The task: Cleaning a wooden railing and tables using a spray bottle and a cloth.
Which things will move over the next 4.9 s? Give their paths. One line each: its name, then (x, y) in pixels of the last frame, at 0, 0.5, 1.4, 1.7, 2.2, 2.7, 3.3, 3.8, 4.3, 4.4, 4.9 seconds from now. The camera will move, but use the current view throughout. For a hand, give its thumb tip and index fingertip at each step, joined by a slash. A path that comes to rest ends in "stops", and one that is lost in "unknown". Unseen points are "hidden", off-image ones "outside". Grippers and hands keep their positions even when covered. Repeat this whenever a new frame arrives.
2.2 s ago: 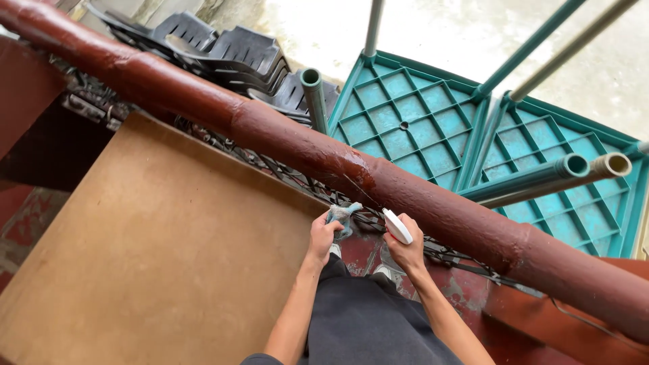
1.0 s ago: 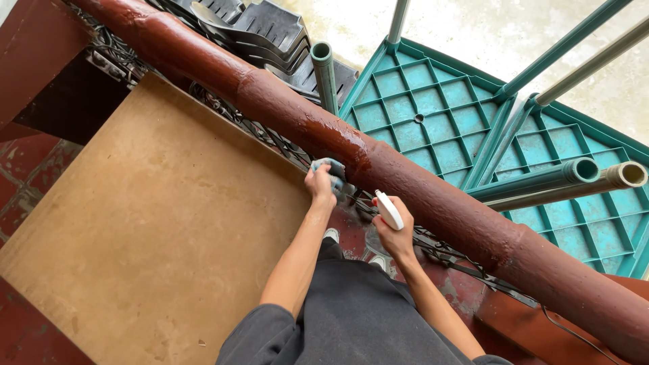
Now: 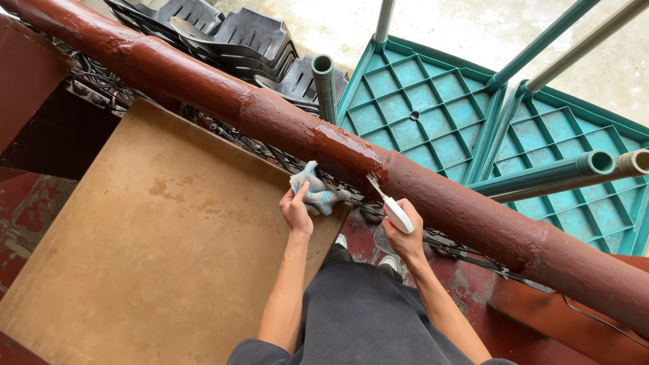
blue and grey striped cloth: (316, 190) (289, 131) (298, 183) (375, 173) (341, 149) (277, 115) (308, 133) (377, 170) (343, 151) (334, 147) (274, 128)
clear spray bottle with white head: (392, 226) (386, 223) (406, 220) (430, 230) (422, 223) (386, 199) (423, 218) (436, 221) (421, 207) (417, 204) (404, 201)
left hand: (307, 184)/(302, 178) (315, 141)/(327, 134) (277, 185)/(280, 175) (395, 185)/(396, 172) (359, 140)/(339, 119) (300, 104)/(275, 85) (351, 126)/(346, 130) (399, 184)/(382, 153) (363, 140)/(336, 124) (354, 135)/(329, 118) (286, 113)/(254, 105)
right hand: (383, 223)/(385, 214) (376, 220)/(376, 206) (397, 216)/(398, 205) (419, 227)/(415, 211) (412, 221)/(406, 204) (378, 201)/(373, 182) (413, 218)/(410, 200) (426, 222)/(418, 204) (409, 208)/(402, 190) (405, 204)/(398, 187) (391, 201)/(387, 180)

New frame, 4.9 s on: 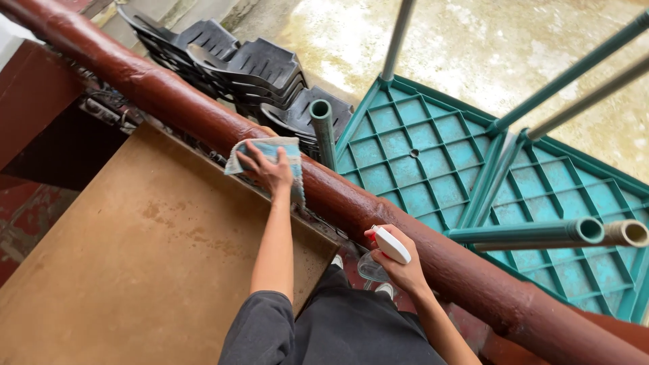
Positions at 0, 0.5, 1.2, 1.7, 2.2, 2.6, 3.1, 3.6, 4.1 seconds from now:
blue and grey striped cloth: (268, 163) (290, 172) (350, 199) (330, 186) (354, 199) (375, 229) outside outside outside
clear spray bottle with white head: (383, 255) (424, 271) (408, 260) (393, 253) (417, 278) (465, 359) outside outside outside
left hand: (282, 149)/(251, 140) (306, 174)/(287, 163) (388, 206)/(376, 189) (378, 185)/(373, 185) (391, 228)/(391, 209) (390, 270)/(388, 250) outside outside outside
right hand: (371, 253)/(368, 232) (415, 258)/(449, 227) (393, 254)/(404, 214) (378, 246)/(384, 215) (406, 266)/(418, 244) (458, 345)/(477, 329) outside outside outside

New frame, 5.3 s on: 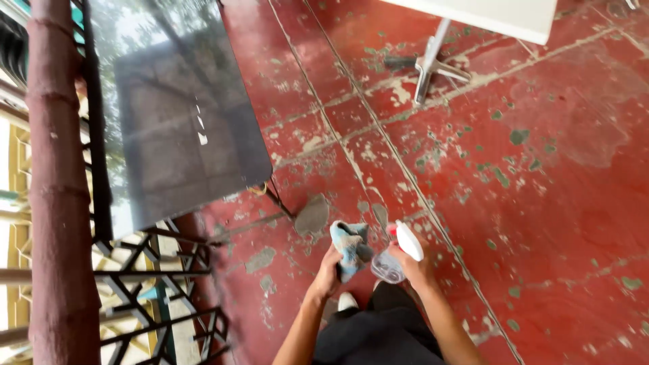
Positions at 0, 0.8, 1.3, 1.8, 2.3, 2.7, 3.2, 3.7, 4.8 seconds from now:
blue and grey striped cloth: (351, 248) (327, 89) outside outside outside outside outside outside outside
clear spray bottle with white head: (399, 252) (364, 56) outside outside outside outside outside outside outside
left hand: (346, 250)/(349, 235) (319, 73)/(322, 86) outside outside outside outside outside outside outside
right hand: (387, 249)/(388, 228) (356, 55)/(353, 42) outside outside outside outside outside outside outside

